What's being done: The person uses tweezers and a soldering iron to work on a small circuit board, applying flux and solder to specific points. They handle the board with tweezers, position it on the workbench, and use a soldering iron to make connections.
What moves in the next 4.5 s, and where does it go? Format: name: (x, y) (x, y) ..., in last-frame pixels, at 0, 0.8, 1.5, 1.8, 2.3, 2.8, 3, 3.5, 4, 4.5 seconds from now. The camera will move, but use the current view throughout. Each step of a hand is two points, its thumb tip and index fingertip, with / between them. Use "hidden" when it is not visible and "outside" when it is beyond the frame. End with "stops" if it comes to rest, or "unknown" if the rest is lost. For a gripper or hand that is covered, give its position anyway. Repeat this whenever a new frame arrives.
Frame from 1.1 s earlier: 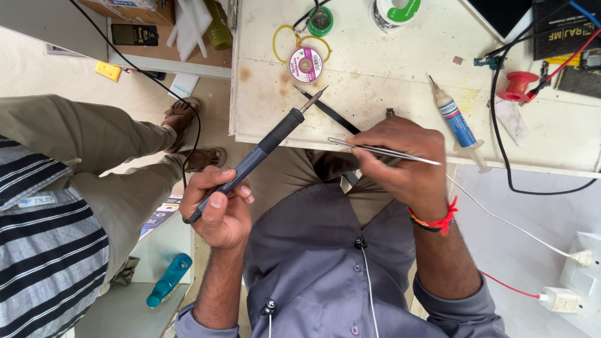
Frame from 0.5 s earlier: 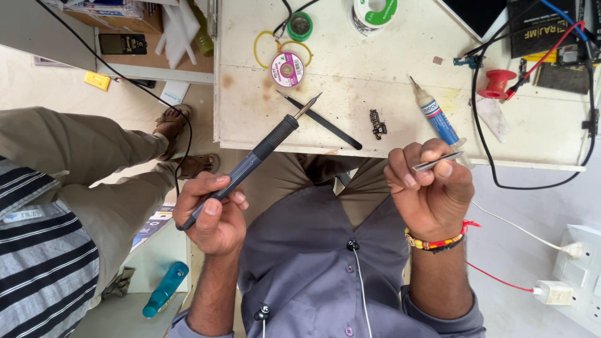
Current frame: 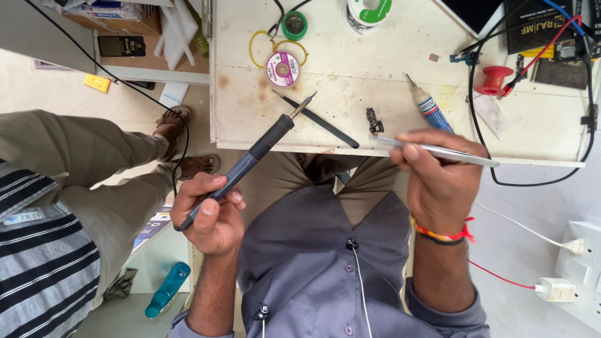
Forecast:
silver tweezers: (436, 150) (395, 148) (433, 129) (415, 134) (378, 144) (372, 147) (376, 144) (387, 136) (379, 141) (404, 127)
left hand: (210, 204)/(219, 182) (215, 202)/(224, 180) (214, 201)/(223, 179) (212, 192)/(223, 171) stops
right hand: (410, 150)/(408, 137) (375, 134)/(365, 119) (403, 122)/(407, 106) (382, 120)/(390, 115) (361, 136)/(359, 118) (357, 133)/(354, 118) (361, 130)/(358, 117) (367, 130)/(365, 114) (361, 129)/(358, 116) (376, 126)/(375, 114)

